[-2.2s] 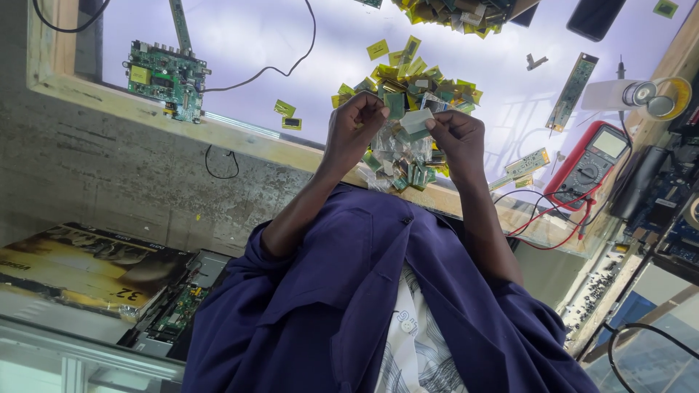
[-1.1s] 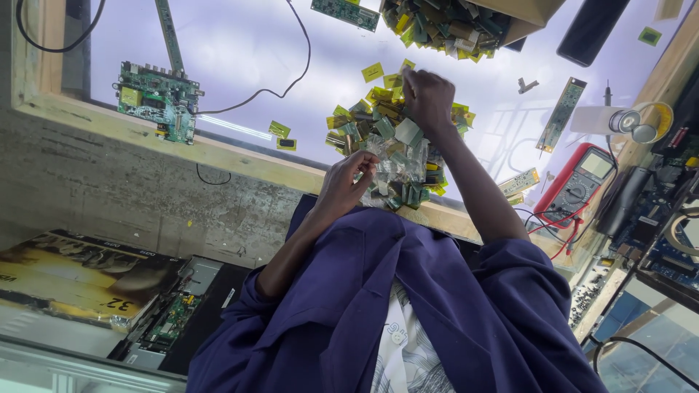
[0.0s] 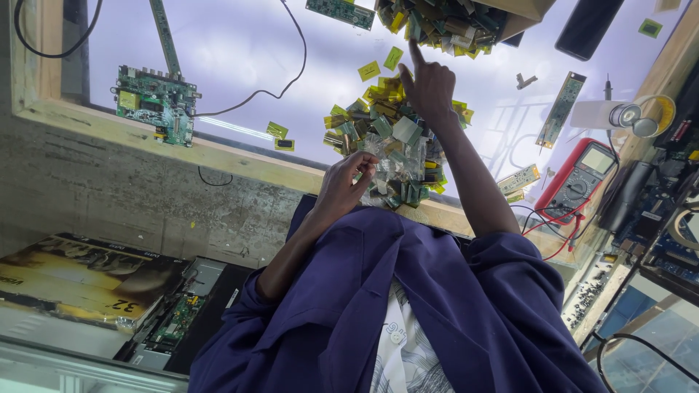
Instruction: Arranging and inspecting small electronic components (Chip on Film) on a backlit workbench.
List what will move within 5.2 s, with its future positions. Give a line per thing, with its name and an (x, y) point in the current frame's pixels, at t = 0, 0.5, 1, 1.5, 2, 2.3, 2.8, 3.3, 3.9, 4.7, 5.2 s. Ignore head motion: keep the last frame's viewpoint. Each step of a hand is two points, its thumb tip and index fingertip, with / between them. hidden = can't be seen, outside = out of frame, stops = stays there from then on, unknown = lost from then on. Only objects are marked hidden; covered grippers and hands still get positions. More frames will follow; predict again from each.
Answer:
dark yellow-edged film chip: hidden hidden hidden (409, 54) (418, 67) (429, 77) (442, 86) (447, 98) hidden hidden hidden
yellow and grey film chip: hidden hidden hidden hidden hidden hidden hidden hidden (420, 86) (430, 146) (431, 176)
left hand: (373, 169)/(378, 163) (374, 168)/(379, 162) (371, 169)/(377, 161) (375, 170)/(379, 164) (375, 170)/(379, 164) (377, 169)/(381, 163) (379, 171)/(383, 165) (380, 171)/(384, 166) (378, 170)/(382, 164) (408, 169)/(411, 171) (416, 180)/(415, 184)
right hand: (400, 63)/(415, 38) (393, 84)/(401, 64) (390, 67)/(403, 40) (403, 77)/(409, 57) (409, 74)/(419, 55) (423, 86)/(434, 72) (450, 90)/(444, 86) (454, 92)/(445, 97) (416, 86)/(418, 77) (443, 156)/(444, 162) (450, 183)/(450, 185)

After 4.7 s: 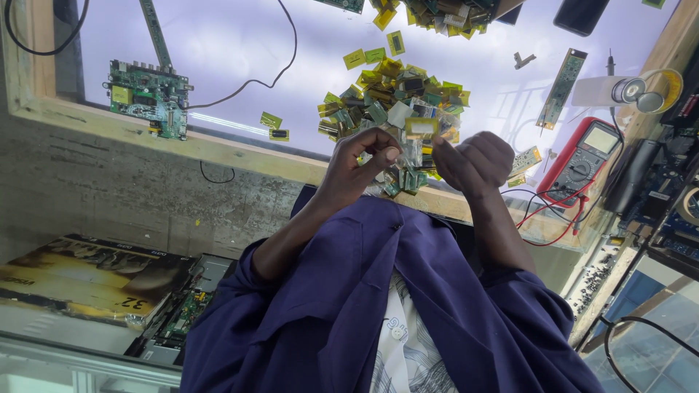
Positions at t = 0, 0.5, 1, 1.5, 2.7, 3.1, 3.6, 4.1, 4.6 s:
yellow and grey film chip: (421, 127) (421, 156) (408, 97) hidden hidden hidden hidden hidden hidden
left hand: (398, 151)/(401, 152) (404, 159)/(404, 164) (378, 162)/(379, 139) (370, 161)/(373, 147) (372, 162)/(375, 152) stops
right hand: (434, 136)/(435, 142) (441, 163)/(441, 165) (415, 101)/(418, 92) (403, 57)/(414, 33) (397, 72)/(397, 61) (418, 75)/(431, 54) (428, 70)/(435, 56) (427, 61)/(439, 45) (452, 58)/(444, 63)

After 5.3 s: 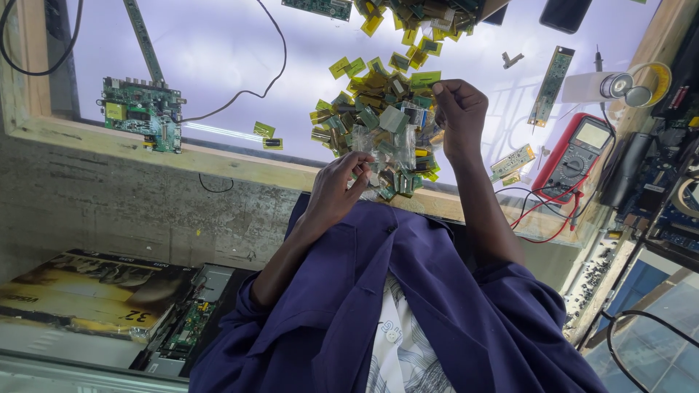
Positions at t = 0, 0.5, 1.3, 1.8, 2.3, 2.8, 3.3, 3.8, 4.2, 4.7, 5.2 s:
olive green film chip: (425, 81) (425, 92) (439, 145) (438, 184) (432, 190) (433, 191) (432, 192) stops
left hand: (366, 169)/(372, 158) (366, 171)/(371, 159) (371, 179)/(375, 176) (414, 207)/(415, 194) (406, 206)/(409, 208) stops
right hand: (437, 83)/(431, 90) (437, 98)/(433, 108) (454, 153)/(452, 164) (454, 191)/(453, 197) (446, 197)/(447, 201) (448, 198)/(448, 202) (446, 201)/(447, 205) (443, 203)/(449, 207) (446, 203)/(448, 205) (444, 204)/(445, 206) (442, 199)/(443, 199)

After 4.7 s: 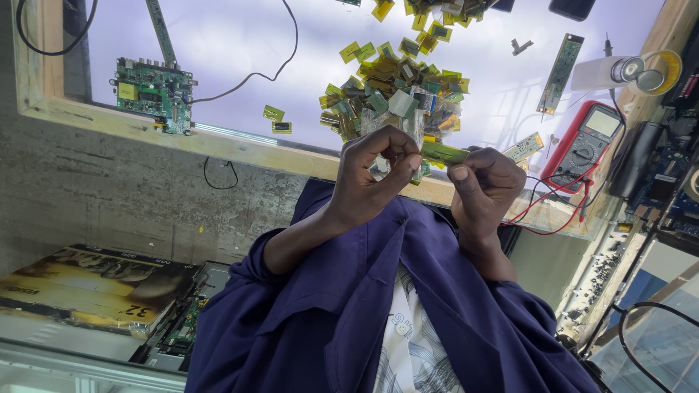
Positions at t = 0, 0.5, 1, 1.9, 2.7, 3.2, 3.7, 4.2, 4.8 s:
olive green film chip: (443, 154) (445, 156) (438, 160) (425, 167) (449, 176) (445, 179) (443, 161) (439, 150) (435, 147)
left hand: (418, 155)/(419, 161) (423, 159)/(423, 165) (419, 152)/(421, 148) (416, 167)/(420, 160) (414, 160)/(411, 162) (424, 164)/(434, 166) (422, 159)/(419, 165) (415, 149)/(414, 156) (411, 149)/(411, 154)
right hand: (456, 166)/(456, 172) (454, 161)/(454, 165) (449, 167)/(457, 173) (426, 164)/(432, 174) (454, 171)/(456, 185) (453, 176)/(454, 185) (450, 171)/(448, 163) (451, 165)/(451, 173) (450, 158)/(449, 167)

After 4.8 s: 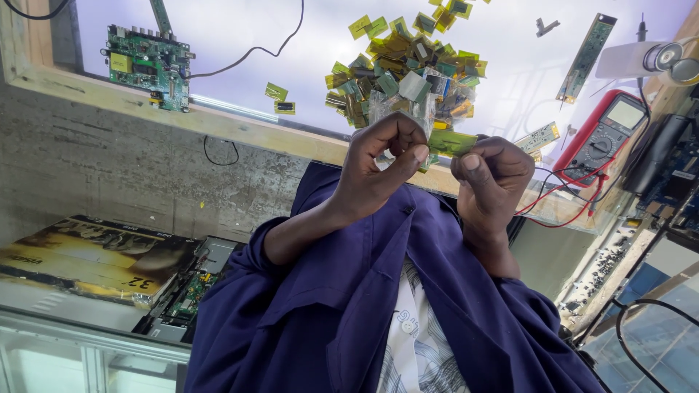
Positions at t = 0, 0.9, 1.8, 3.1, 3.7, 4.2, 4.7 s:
olive green film chip: (451, 143) (449, 144) (449, 131) (419, 119) (378, 133) (375, 127) (373, 126)
left hand: (426, 146)/(426, 152) (421, 144)/(423, 151) (422, 137)/(424, 142) (398, 126)/(398, 133) (363, 139)/(364, 145) (360, 132)/(363, 135) (359, 131)/(361, 136)
right hand: (466, 155)/(464, 163) (464, 160)/(462, 166) (479, 151)/(457, 154) (477, 142)/(459, 149) (459, 130)/(452, 146) (458, 134)/(450, 146) (453, 135)/(444, 147)

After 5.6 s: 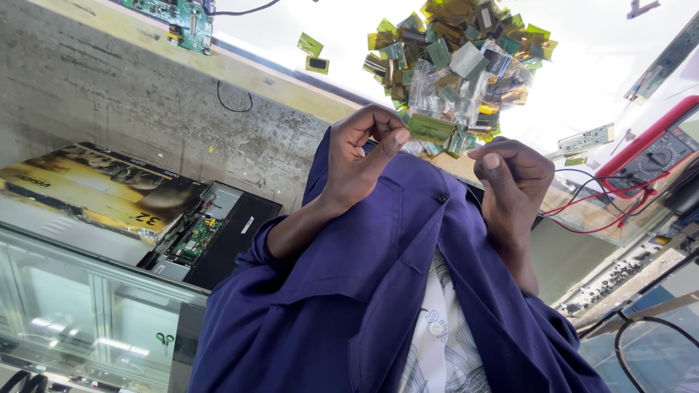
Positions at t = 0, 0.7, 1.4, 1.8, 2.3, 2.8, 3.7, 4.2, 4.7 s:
olive green film chip: (430, 129) (442, 127) (440, 78) stops
yellow and grey film chip: hidden hidden outside outside (553, 12) hidden hidden hidden hidden
left hand: (408, 131)/(409, 135) (419, 132)/(420, 135) (425, 93)/(432, 84) (418, 95)/(429, 88) (423, 96)/(432, 90) (417, 99)/(428, 92) (411, 98)/(421, 88) (407, 98)/(418, 89) (397, 104)/(408, 94)
right hand: (486, 154)/(470, 157) (482, 160)/(466, 160) (534, 8)/outside outside (550, 32)/(539, 39) (513, 26)/outside outside outside outside

